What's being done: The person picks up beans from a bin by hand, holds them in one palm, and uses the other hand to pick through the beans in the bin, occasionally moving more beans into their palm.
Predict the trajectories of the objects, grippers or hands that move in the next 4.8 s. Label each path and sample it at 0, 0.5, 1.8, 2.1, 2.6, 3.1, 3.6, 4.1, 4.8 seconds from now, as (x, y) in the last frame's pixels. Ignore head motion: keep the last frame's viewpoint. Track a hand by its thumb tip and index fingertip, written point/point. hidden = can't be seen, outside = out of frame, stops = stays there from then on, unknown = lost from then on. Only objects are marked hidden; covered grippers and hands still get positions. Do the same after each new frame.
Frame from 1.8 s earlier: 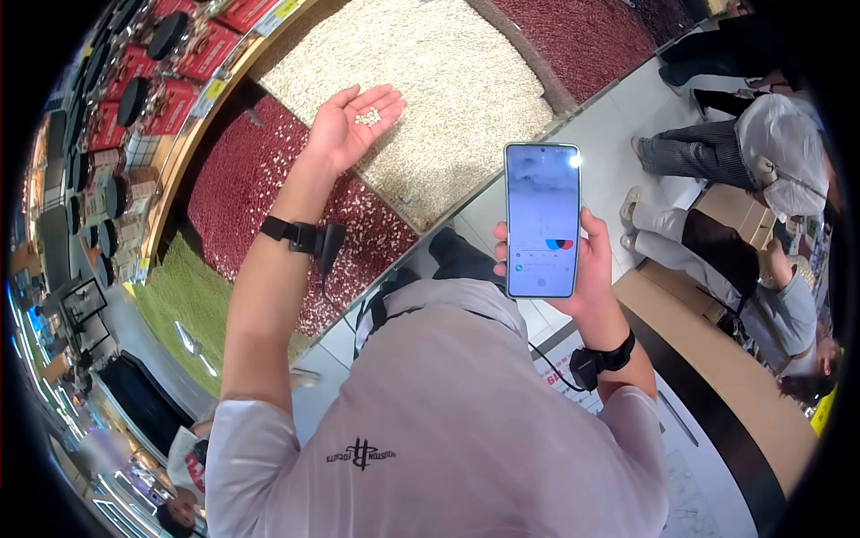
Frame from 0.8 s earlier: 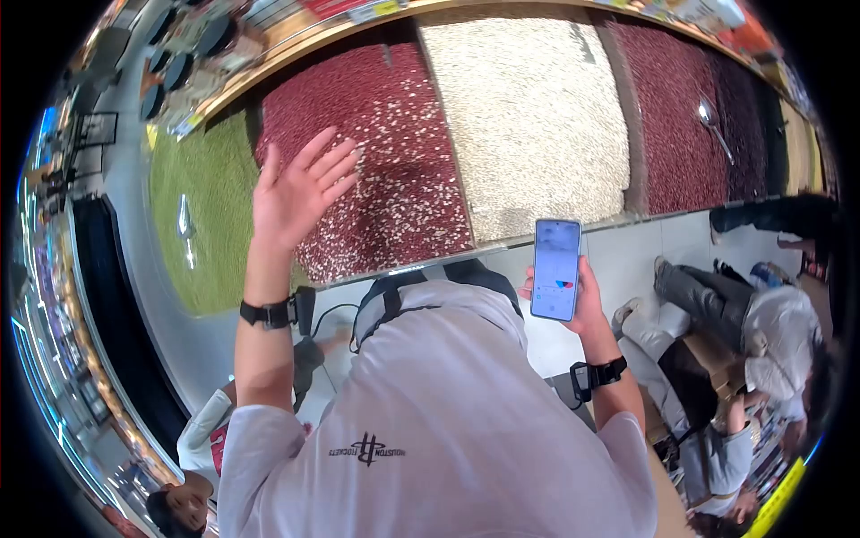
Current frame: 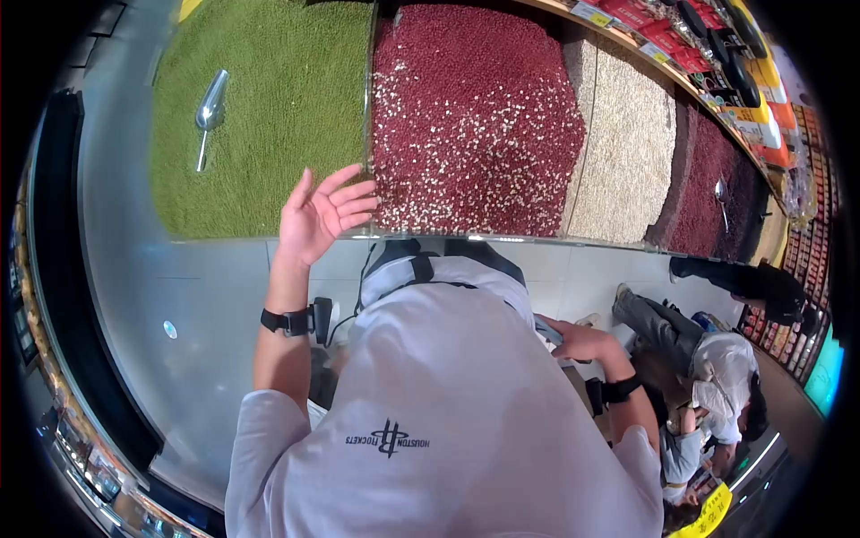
left hand: (307, 165)/(360, 162) (283, 172)/(331, 167) (264, 179)/(306, 174) (272, 179)/(314, 175) unknown
right hand: (555, 355)/(538, 313) (499, 334)/(501, 300) (469, 276)/(473, 295) (474, 278)/(472, 293) (485, 282)/(493, 286) (500, 302)/(514, 261) (523, 292)/(521, 275) (530, 233)/(530, 216) (458, 104)/(449, 101)

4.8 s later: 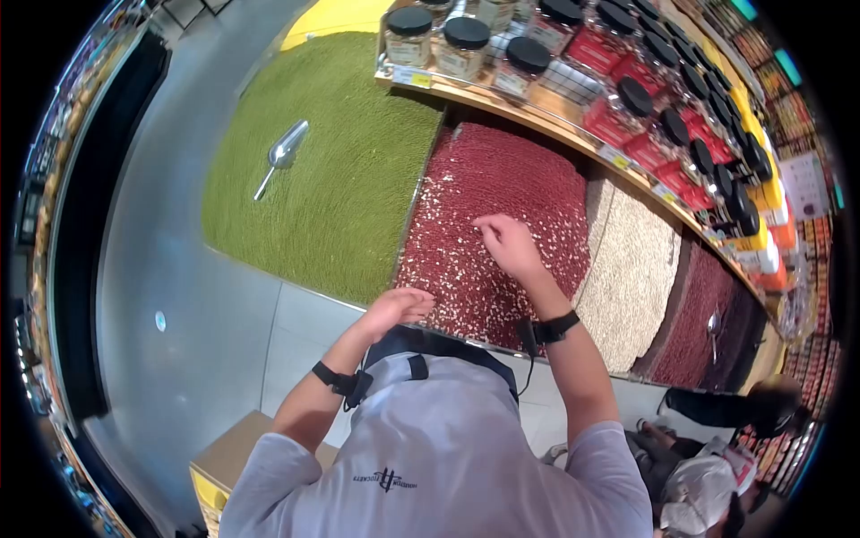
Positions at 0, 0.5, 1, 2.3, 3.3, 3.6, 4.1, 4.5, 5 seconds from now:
left hand: (418, 291)/(429, 294) (414, 280)/(424, 278) (407, 276)/(420, 274) (408, 275)/(419, 274) (412, 277)/(425, 275) (439, 262)/(451, 266) (472, 268)/(482, 274) (484, 259)/(506, 278) (450, 263)/(467, 265)
right hand: (486, 225)/(480, 220) (431, 177)/(425, 171) (469, 218)/(458, 219) (462, 223)/(456, 215) (470, 228)/(471, 223) (502, 228)/(491, 224) (537, 238)/(525, 233) (503, 283)/(500, 275) (487, 228)/(488, 223)

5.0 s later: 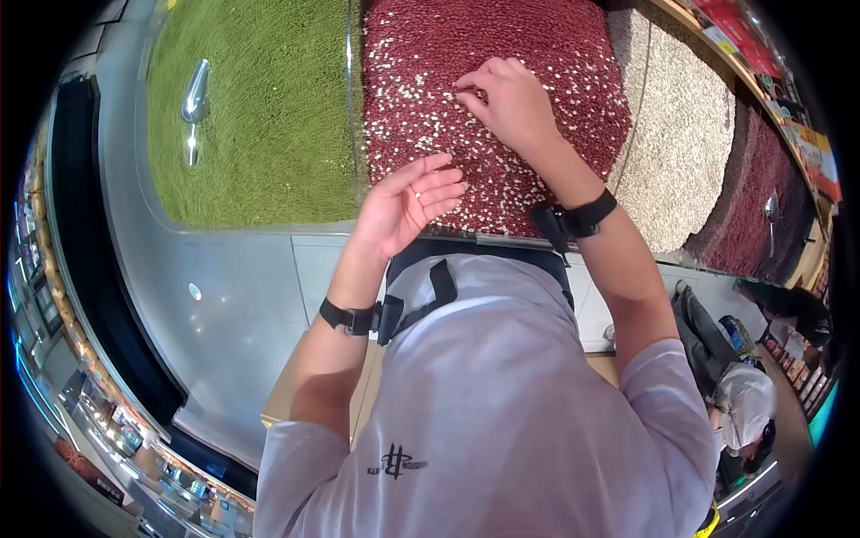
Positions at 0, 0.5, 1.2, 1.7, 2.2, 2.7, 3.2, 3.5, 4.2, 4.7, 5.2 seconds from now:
small handful of white beans: (418, 196) (403, 205) (384, 217) (370, 245) (357, 270) (350, 274) (340, 267) (336, 272) (322, 265) (324, 263) (317, 268)
left hand: (418, 160)/(448, 154) (371, 207)/(394, 159) (383, 174)/(424, 181) (354, 239)/(370, 206) (349, 255)/(365, 218) (340, 256)/(358, 224) (327, 245)/(345, 215) (320, 254)/(336, 229) (310, 249)/(326, 228) (315, 246)/(330, 225) (309, 249)/(322, 228)
right hand: (465, 92)/(466, 83) (452, 95)/(451, 84) (402, 222)/(394, 206) (465, 212)/(461, 204) (445, 209)/(443, 205) (473, 192)/(468, 185) (451, 195)/(446, 185) (403, 212)/(403, 209) (400, 205)/(403, 201) (403, 194)/(406, 192) (410, 189)/(400, 196)

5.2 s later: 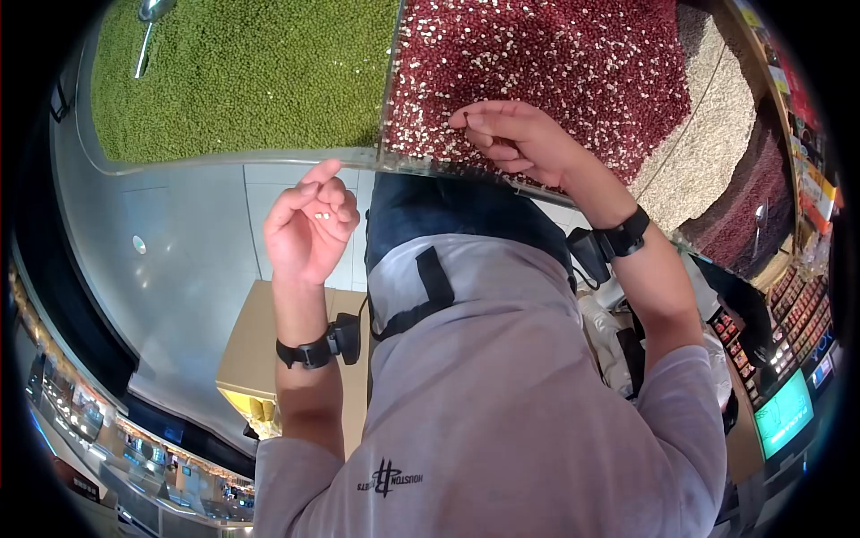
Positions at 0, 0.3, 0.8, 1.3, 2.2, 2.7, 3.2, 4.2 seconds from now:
small handful of white beans: (321, 215) (323, 214) (332, 215) (340, 235) (447, 238) (467, 224) (472, 128) (348, 89)
left hand: (307, 186)/(334, 154) (309, 184)/(337, 154) (316, 183)/(347, 152) (316, 192)/(358, 159) (429, 178)/(484, 162) (444, 146)/(511, 140) (505, 60)/(552, 89) (364, 12)/(436, 31)
right hand: (475, 115)/(451, 122) (488, 113)/(463, 122) (515, 115)/(491, 113) (649, 64)/(633, 61) (612, 21)/(612, 15) (610, 20)/(607, 12) (631, 88)/(633, 76) outside

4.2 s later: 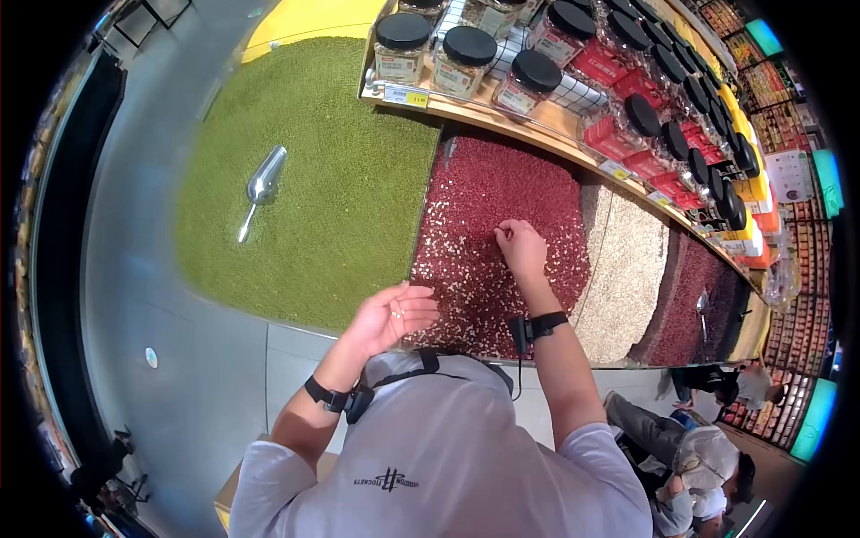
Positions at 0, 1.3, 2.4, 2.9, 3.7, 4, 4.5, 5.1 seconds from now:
small handful of white beans: (398, 313) (394, 322) (433, 306) (454, 298) (444, 290) (450, 295) (456, 299) (448, 294)
left hand: (404, 280)/(430, 289) (397, 288)/(423, 297) (445, 274)/(467, 286) (462, 259)/(489, 281) (454, 278)/(478, 269) (467, 284)/(486, 274) (471, 282)/(493, 285) (466, 276)/(486, 278)
right hand: (500, 227)/(505, 225) (497, 234)/(499, 232) (512, 260)/(510, 249) (486, 292)/(481, 282) (532, 236)/(536, 232) (543, 254)/(543, 247) (541, 249)/(543, 246) (531, 242)/(536, 239)

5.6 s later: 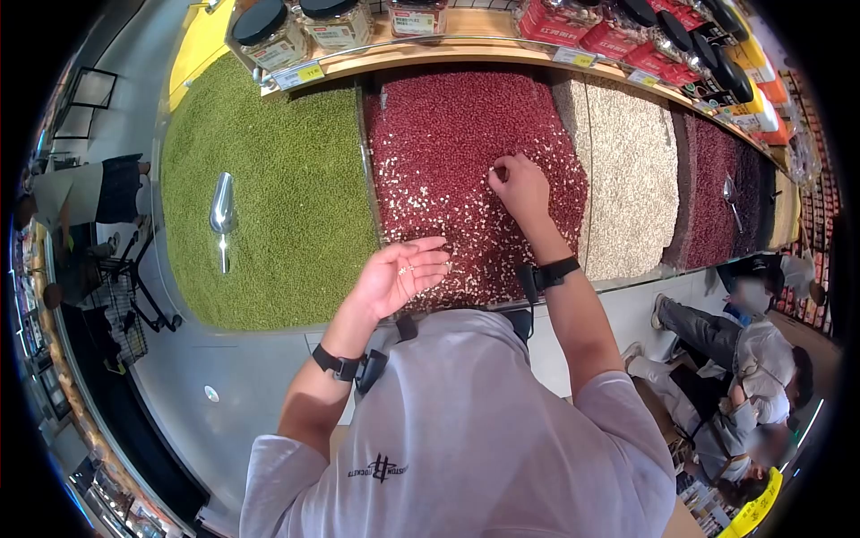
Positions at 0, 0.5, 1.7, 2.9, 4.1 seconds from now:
small handful of white beans: (404, 270) (403, 275) (410, 276) (389, 288) (401, 289)
left hand: (414, 244)/(442, 236) (412, 248)/(439, 239) (422, 242)/(451, 246) (393, 252)/(425, 253) (408, 251)/(440, 256)
right hand: (494, 169)/(500, 163) (493, 171)/(499, 165) (488, 197)/(492, 190) (484, 193)/(485, 185) (486, 209)/(490, 202)

